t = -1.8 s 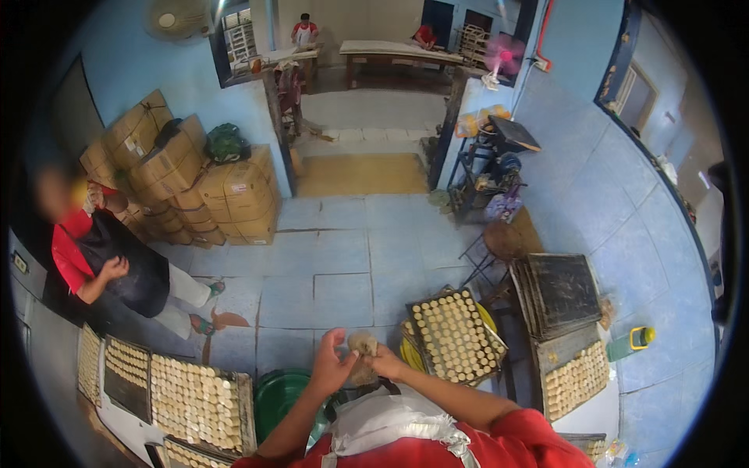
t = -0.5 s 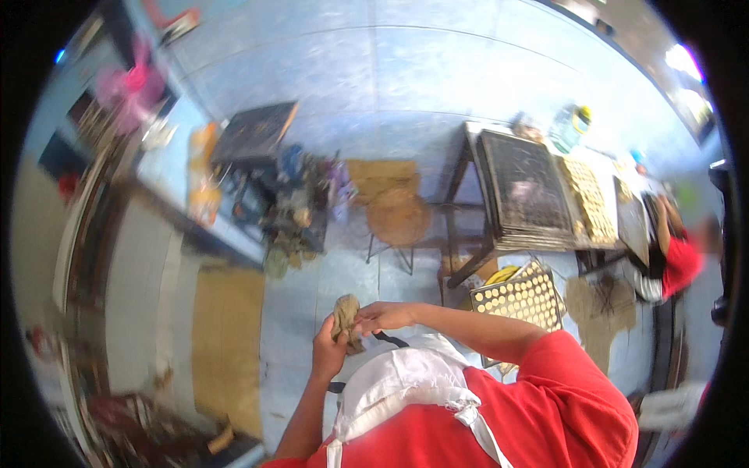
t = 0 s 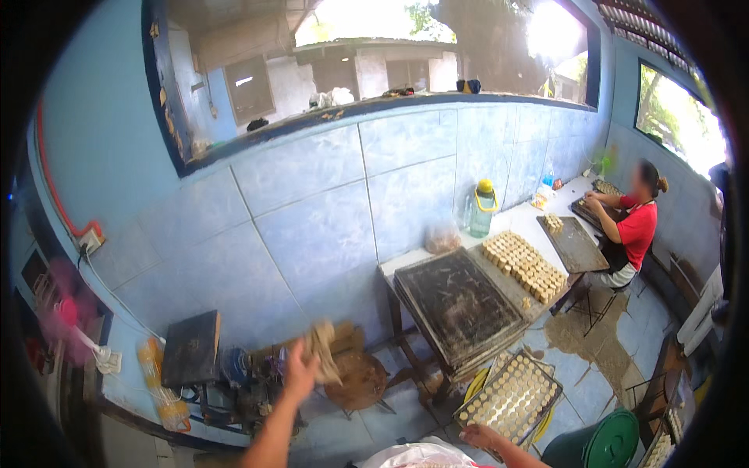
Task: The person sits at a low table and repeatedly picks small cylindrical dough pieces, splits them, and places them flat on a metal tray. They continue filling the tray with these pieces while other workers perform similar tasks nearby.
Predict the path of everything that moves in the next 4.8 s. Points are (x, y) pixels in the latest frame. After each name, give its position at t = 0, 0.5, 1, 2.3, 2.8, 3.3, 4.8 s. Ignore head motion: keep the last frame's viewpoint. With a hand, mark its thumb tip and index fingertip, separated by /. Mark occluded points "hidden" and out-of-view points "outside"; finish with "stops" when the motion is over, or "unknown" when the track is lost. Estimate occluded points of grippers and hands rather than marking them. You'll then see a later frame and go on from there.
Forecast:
crumpled brown rag: (322, 351) (358, 64) hidden hidden hidden hidden hidden
left hand: (316, 356)/(301, 339) (345, 68)/(349, 46) (389, 284)/(395, 275) (375, 407)/(375, 411) (380, 372)/(387, 371) (375, 347)/(382, 345) (399, 266)/(402, 257)
right hand: (461, 437)/(462, 434) (463, 442)/(462, 445) (448, 460)/(448, 463) (425, 451)/(416, 452) (415, 433)/(409, 434) (378, 417)/(378, 416) (412, 378)/(418, 370)

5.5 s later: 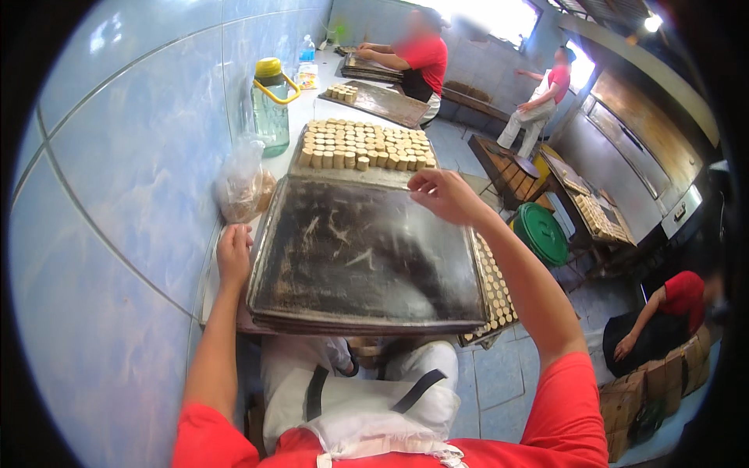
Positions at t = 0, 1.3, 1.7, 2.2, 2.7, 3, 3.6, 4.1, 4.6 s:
cylindrical stack of dough slices: hidden (373, 166) (393, 155) (477, 302) (480, 314) (484, 318) (466, 319) (436, 313) (434, 312)
left hand: (240, 226)/(249, 231) (248, 233)/(254, 240) (243, 229)/(249, 236) (343, 228)/(348, 221) (470, 317)/(463, 313) (463, 303)/(456, 300) (453, 319)/(449, 317) (426, 310)/(421, 308) (426, 315)/(420, 311)
right hand: (414, 198)/(411, 190) (370, 178)/(372, 174) (390, 158)/(393, 165) (481, 306)/(481, 302) (476, 319)/(475, 302) (481, 318)/(480, 303) (461, 327)/(462, 306) (442, 317)/(444, 310) (431, 323)/(430, 301)

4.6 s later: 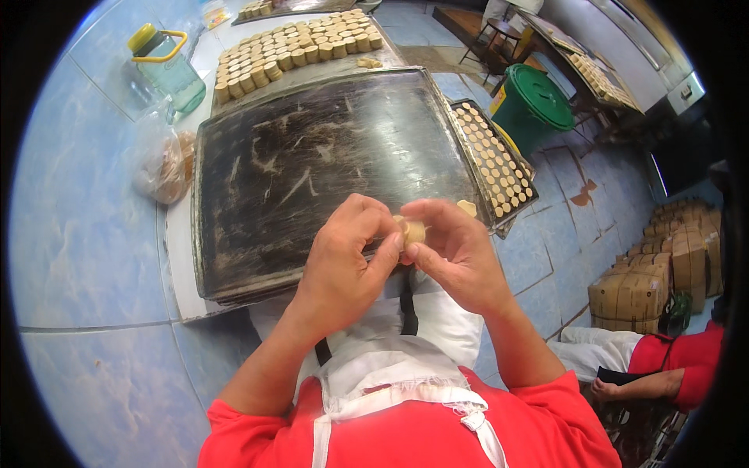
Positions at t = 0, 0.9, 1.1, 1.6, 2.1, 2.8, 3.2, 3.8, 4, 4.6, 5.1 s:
cylindrical stack of dough slices: (412, 234) (370, 247) (363, 250) (314, 257) (286, 269) (240, 273) (224, 269) hidden hidden hidden hidden
cylindrical stack of dough slices: hidden hidden hidden hidden hidden hidden hidden hidden hidden (284, 72) (278, 91)
left hand: (400, 242)/(391, 238) (354, 266)/(344, 261) (322, 255)/(309, 254) (295, 270)/(285, 272) (274, 274)/(267, 273) (239, 290)/(231, 294) (222, 285)/(215, 282) (165, 263)/(178, 239) (168, 271)/(183, 248) (186, 271)/(192, 256) (178, 246)/(185, 237)
right hand: (411, 250)/(404, 218) (373, 260)/(365, 234) (358, 262)/(350, 237) (319, 271)/(308, 245) (291, 277)/(300, 274) (248, 276)/(254, 275) (233, 276)/(238, 278) (455, 88)/(453, 81) (348, 58)/(345, 40) (283, 82)/(286, 63) (272, 98)/(269, 87)

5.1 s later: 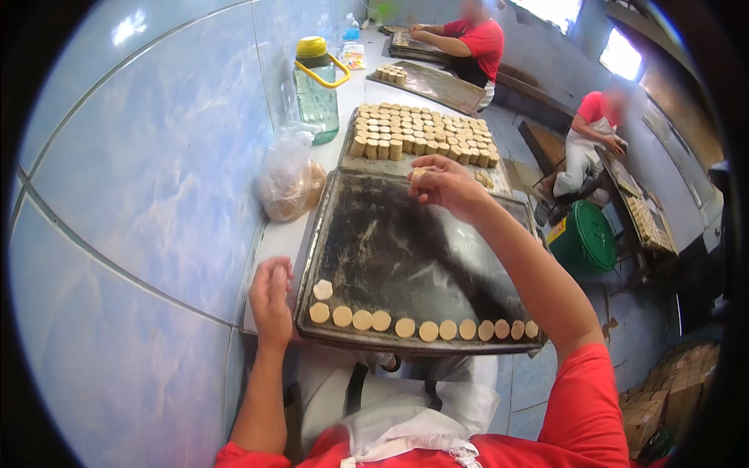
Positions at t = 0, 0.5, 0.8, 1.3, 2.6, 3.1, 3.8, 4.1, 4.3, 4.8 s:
cylindrical stack of dough slices: (419, 177) (390, 267) (392, 268) (408, 286) (449, 303) (484, 304) (507, 303) (512, 304) (520, 305) (538, 307)
left hand: (282, 265)/(289, 259) (367, 263)/(362, 261) (335, 272)/(328, 270) (357, 278)/(345, 279) (435, 302)/(422, 300) (461, 300)/(446, 295) (480, 296)/(467, 293) (501, 299)/(487, 296) (507, 300)/(492, 295) (535, 306)/(519, 303)
right hand: (415, 181)/(411, 169) (388, 270)/(378, 257) (381, 270)/(378, 255) (394, 287)/(390, 281) (453, 306)/(445, 294) (481, 308)/(474, 297) (505, 308)/(497, 295) (515, 309)/(506, 296) (524, 309)/(517, 297) (540, 314)/(535, 300)

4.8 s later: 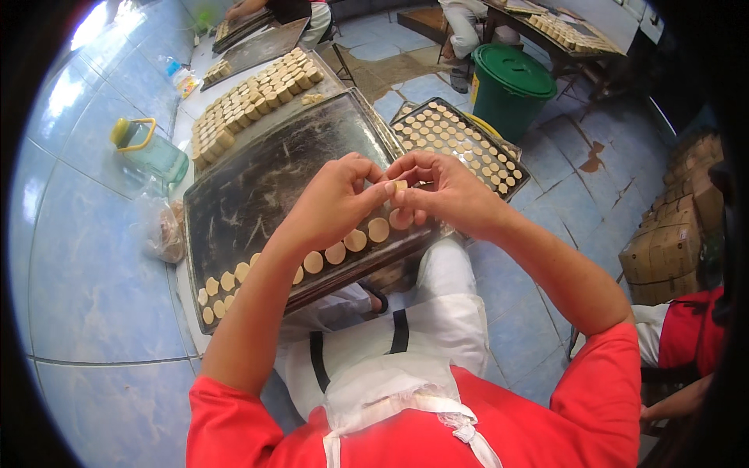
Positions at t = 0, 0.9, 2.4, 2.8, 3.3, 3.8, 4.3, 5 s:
cylindrical stack of dough slices: (398, 190) (381, 169) (296, 207) hidden hidden hidden hidden hidden
left hand: (389, 192)/(376, 198) (365, 172)/(352, 176) (291, 216)/(288, 219) (250, 233)/(239, 235) (199, 303)/(193, 301) (200, 307)/(198, 304) (208, 218)/(208, 209) (242, 212)/(249, 222)
right hand: (397, 198)/(391, 184) (379, 167)/(382, 159) (294, 207)/(301, 212) (298, 206)/(296, 195) (238, 137)/(232, 116) (243, 141)/(241, 115) (230, 201)/(233, 198) (242, 219)/(257, 220)

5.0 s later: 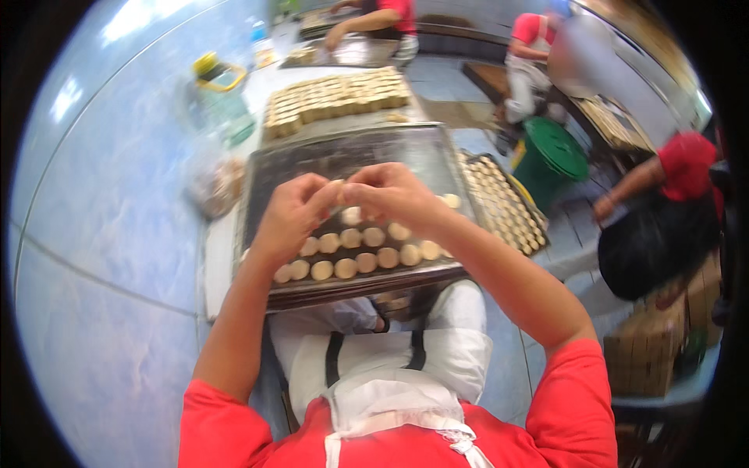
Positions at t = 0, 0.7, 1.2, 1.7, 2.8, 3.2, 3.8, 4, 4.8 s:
cylindrical stack of dough slices: (339, 191) (356, 186) (327, 199) hidden (284, 196) (266, 214) (290, 199) (291, 190) (317, 188)
left hand: (339, 185)/(335, 199) (318, 211)/(315, 211) (300, 213)/(289, 220) (268, 210)/(266, 214) (274, 201)/(274, 209) (256, 212)/(258, 221) (265, 205)/(257, 211) (271, 194)/(265, 201) (295, 193)/(286, 203)
right hand: (343, 191)/(347, 200) (356, 182)/(358, 192) (324, 204)/(327, 211) (330, 196)/(332, 200) (276, 198)/(277, 190) (268, 212)/(273, 216) (275, 192)/(278, 193) (280, 188)/(281, 184) (307, 184)/(307, 185)

